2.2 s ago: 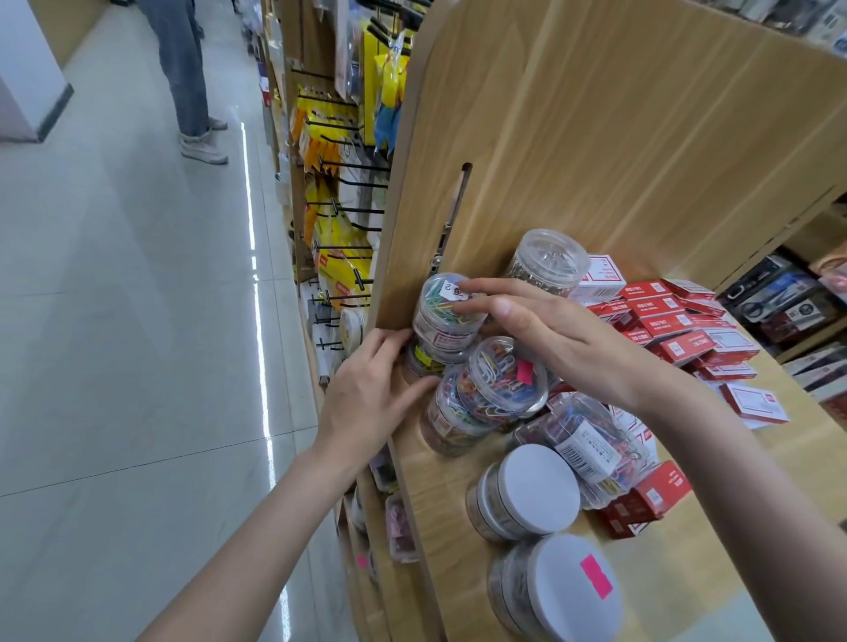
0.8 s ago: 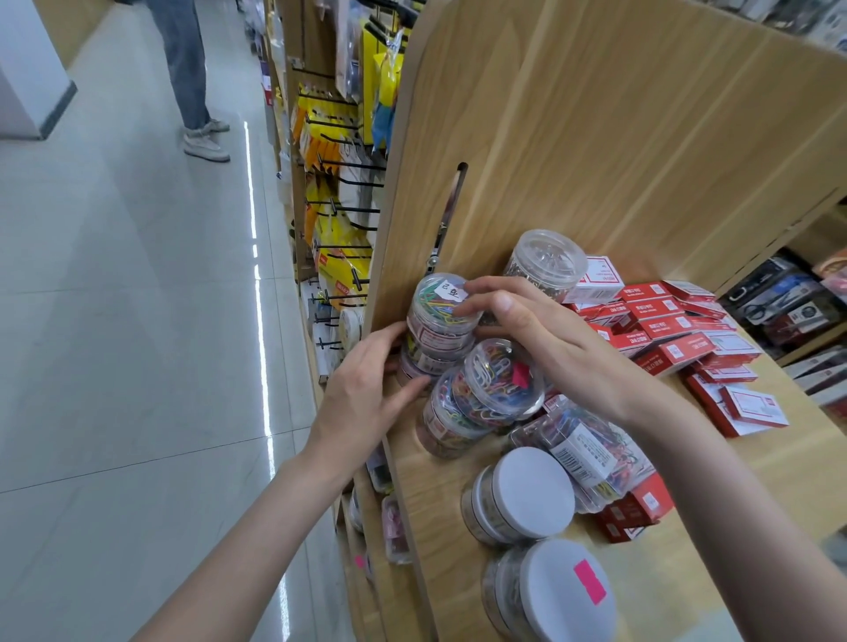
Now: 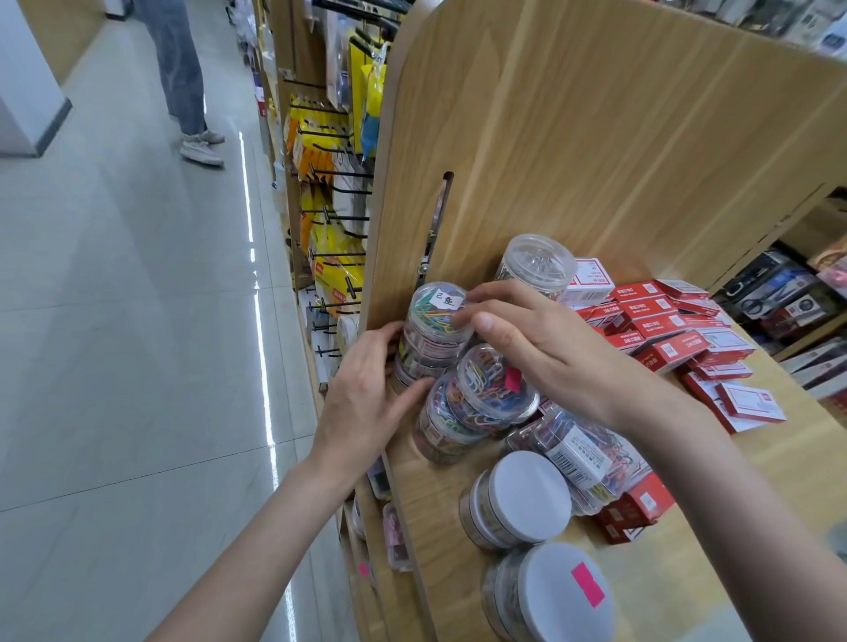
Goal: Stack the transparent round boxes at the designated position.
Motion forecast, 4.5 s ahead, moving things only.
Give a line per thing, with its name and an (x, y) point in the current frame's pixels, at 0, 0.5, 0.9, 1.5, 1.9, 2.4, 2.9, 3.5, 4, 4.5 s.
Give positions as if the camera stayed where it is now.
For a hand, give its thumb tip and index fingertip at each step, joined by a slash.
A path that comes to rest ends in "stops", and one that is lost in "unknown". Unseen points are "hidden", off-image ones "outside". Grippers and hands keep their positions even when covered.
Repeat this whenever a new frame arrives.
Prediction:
stack of white-lidded jars with pink sticker: (552, 594) (552, 594) (552, 594) (552, 594) (552, 594) (552, 594) (552, 600) (588, 585) (579, 590) (567, 580)
left hand: (435, 377)/(402, 323) (431, 385)/(400, 318) (405, 388)/(384, 338) (456, 451)/(428, 382) (455, 451)/(428, 384) (484, 561)/(463, 490) (508, 550)/(498, 468) (535, 543)/(504, 466) (521, 527)/(483, 443) (506, 533)/(472, 447)
right hand: (477, 312)/(447, 324) (481, 314)/(445, 321) (502, 423)/(494, 375) (490, 427)/(484, 380) (480, 424)/(478, 371) (611, 580)/(584, 517) outside/(563, 599) (576, 635)/(605, 584) (570, 638)/(584, 567) (548, 619)/(569, 558)

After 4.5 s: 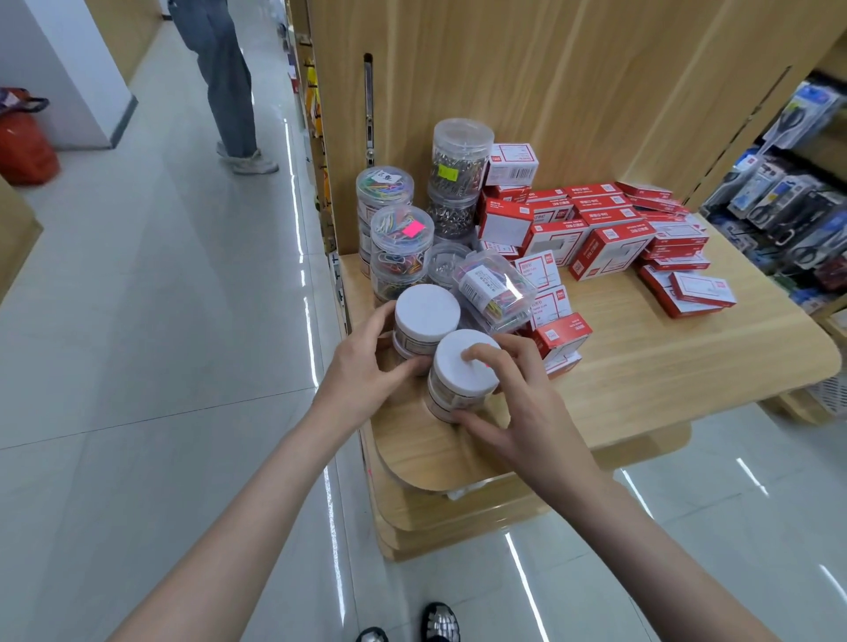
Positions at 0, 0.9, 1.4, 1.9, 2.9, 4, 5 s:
stack of white-lidded jars with pink sticker: (462, 373) (439, 370) stops
clear jar of metal pins with green sticker: (459, 156) (459, 156) (459, 156) (459, 155) (458, 234) (465, 232) (465, 232)
small white and red paper clip box: (558, 362) (558, 362) (558, 362) (558, 362) (558, 362) (593, 343) (635, 392)
small white and red paper clip box: (549, 306) (549, 306) (549, 306) (549, 306) (549, 306) (586, 299) (591, 337)
small red staple box: (562, 334) (562, 334) (562, 334) (562, 334) (562, 334) (594, 326) (569, 300)
left hand: (431, 358)/(407, 295) (372, 335)/(369, 298) (479, 276)/(472, 251) (529, 254)/(494, 251) (520, 277)/(490, 265) (597, 359)/(572, 319) (578, 359)/(559, 327)
right hand: (451, 408)/(462, 355) (464, 399)/(466, 346) (538, 301)/(525, 241) (480, 147)/(470, 102) (491, 221)/(474, 220) (609, 346)/(571, 278) (634, 395)/(604, 380)

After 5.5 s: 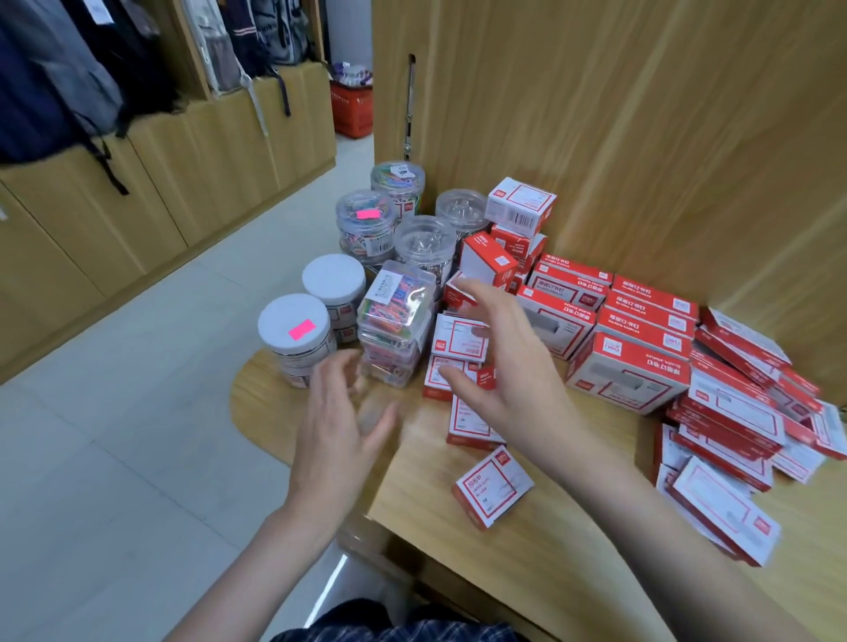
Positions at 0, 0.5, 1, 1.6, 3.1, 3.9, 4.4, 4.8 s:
clear rectangular case of colored clips: (397, 302) (401, 307) (390, 324) (378, 332) (390, 326) (392, 299) (377, 299) (377, 299)
clear rectangular case of colored clips: (390, 357) (387, 362) (368, 382) (353, 388) (374, 366) (388, 334) (338, 325) (338, 325)
left hand: (393, 400)/(362, 352) (406, 375)/(365, 329) (395, 383)/(354, 348) (383, 393)/(343, 350) (414, 379)/(412, 308) (375, 372)/(400, 283) (363, 352)/(353, 283) (355, 338)/(348, 282)
right hand: (437, 368)/(450, 282) (383, 345)/(397, 286) (384, 381)/(393, 299) (370, 386)/(383, 306) (451, 295)/(429, 235) (445, 297)/(427, 236) (415, 338)/(405, 251) (408, 330)/(396, 264)

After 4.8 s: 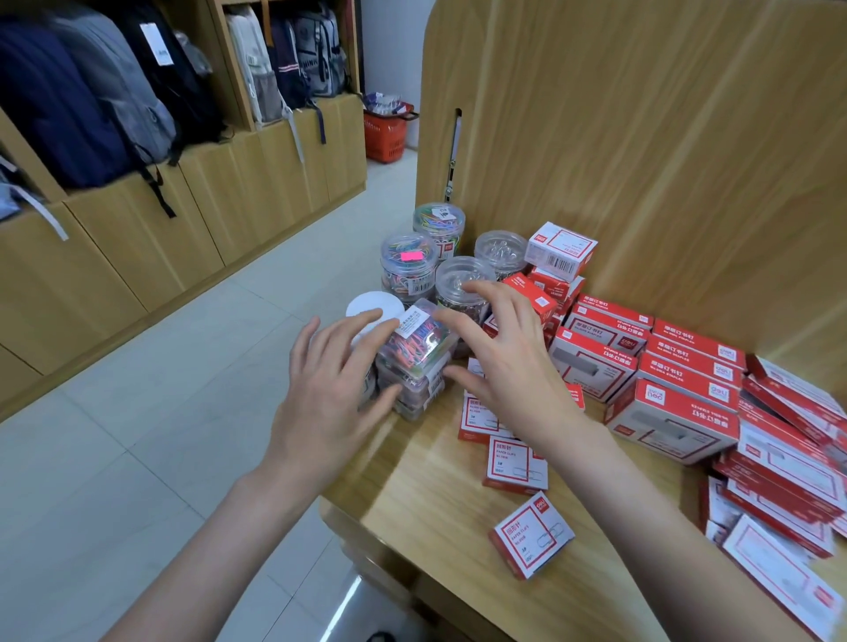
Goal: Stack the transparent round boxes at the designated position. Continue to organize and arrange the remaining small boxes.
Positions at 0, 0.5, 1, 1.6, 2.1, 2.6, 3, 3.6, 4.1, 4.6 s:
clear rectangular case of colored clips: (417, 339) (419, 341) (428, 338) (440, 343) (379, 425) (382, 419) (385, 417) stops
left hand: (397, 377)/(392, 322) (383, 458)/(398, 396) (395, 451)/(410, 388) (351, 433)/(306, 389) (347, 414)/(321, 351) (333, 432)/(309, 402) (361, 453)/(354, 418) (363, 442)/(354, 420) (358, 331)/(376, 298) (441, 315)/(451, 280)
right hand: (446, 368)/(438, 306) (413, 382)/(429, 324) (420, 376)/(430, 323) (435, 386)/(453, 328) (375, 475)/(380, 407) (373, 452)/(401, 392) (378, 458)/(404, 387) (381, 458)/(405, 387) (511, 285)/(508, 235) (520, 271)/(512, 239)

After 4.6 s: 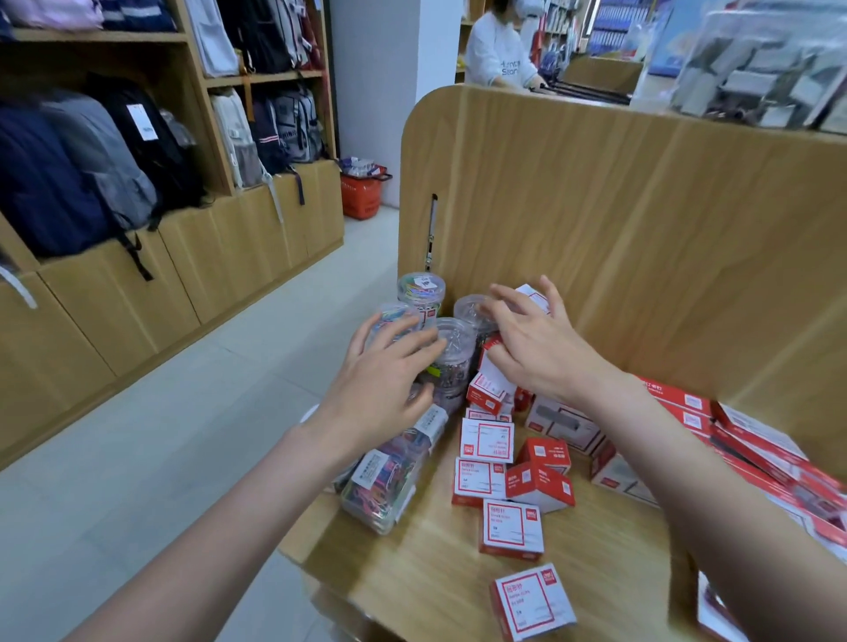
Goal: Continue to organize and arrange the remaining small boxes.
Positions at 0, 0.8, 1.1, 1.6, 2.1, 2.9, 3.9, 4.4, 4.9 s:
row of red and white stapler boxes: (565, 421) (565, 421) (565, 421) (565, 421) (565, 421) (565, 421) (565, 421) (589, 403) (597, 403)
left hand: (428, 381)/(435, 345) (422, 386)/(442, 344) (426, 386)/(445, 338) (412, 399)/(421, 353) (411, 380)/(423, 317) (439, 371)/(457, 330) (511, 474)/(512, 434) (559, 444)/(567, 386) (565, 443)/(571, 407)
right hand: (499, 338)/(488, 305) (509, 332)/(493, 299) (506, 336)/(494, 308) (539, 370)/(519, 326) (527, 391)/(510, 353) (552, 376)/(556, 335) (579, 419)/(593, 370) (585, 396)/(578, 349) (593, 396)/(584, 351)

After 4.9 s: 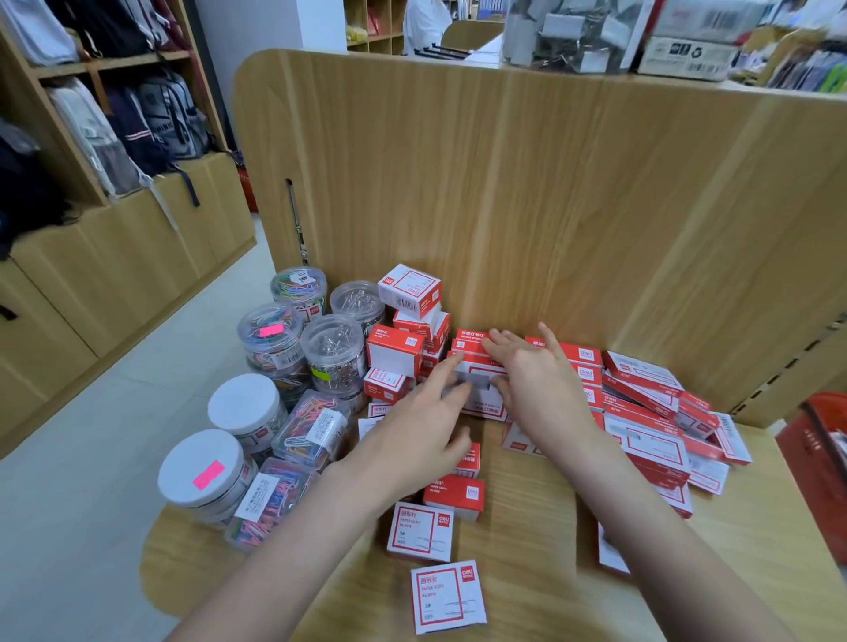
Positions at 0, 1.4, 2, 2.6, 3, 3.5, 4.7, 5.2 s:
row of red and white stapler boxes: (480, 377) (506, 388) (514, 388) (506, 398) stops
small white and red box with barcode: (409, 290) (409, 290) (409, 290) (423, 298) (504, 349) (493, 425) (399, 403) (396, 397)
small red box: (417, 322) (417, 322) (417, 322) (424, 330) (499, 383) (464, 454) (463, 411) (467, 376)
left hand: (466, 420)/(471, 381) (481, 415)/(486, 362) (454, 386)/(463, 363) (388, 379)/(394, 352) (393, 386)/(406, 353) (485, 475)/(475, 384) (411, 425)/(403, 410) (405, 415)/(397, 397)
right hand: (490, 367)/(476, 324) (519, 374)/(507, 329) (508, 361)/(506, 322) (425, 341)/(420, 291) (494, 394)/(500, 338) (481, 449)/(491, 420) (471, 450)/(473, 381) (462, 388)/(467, 358)

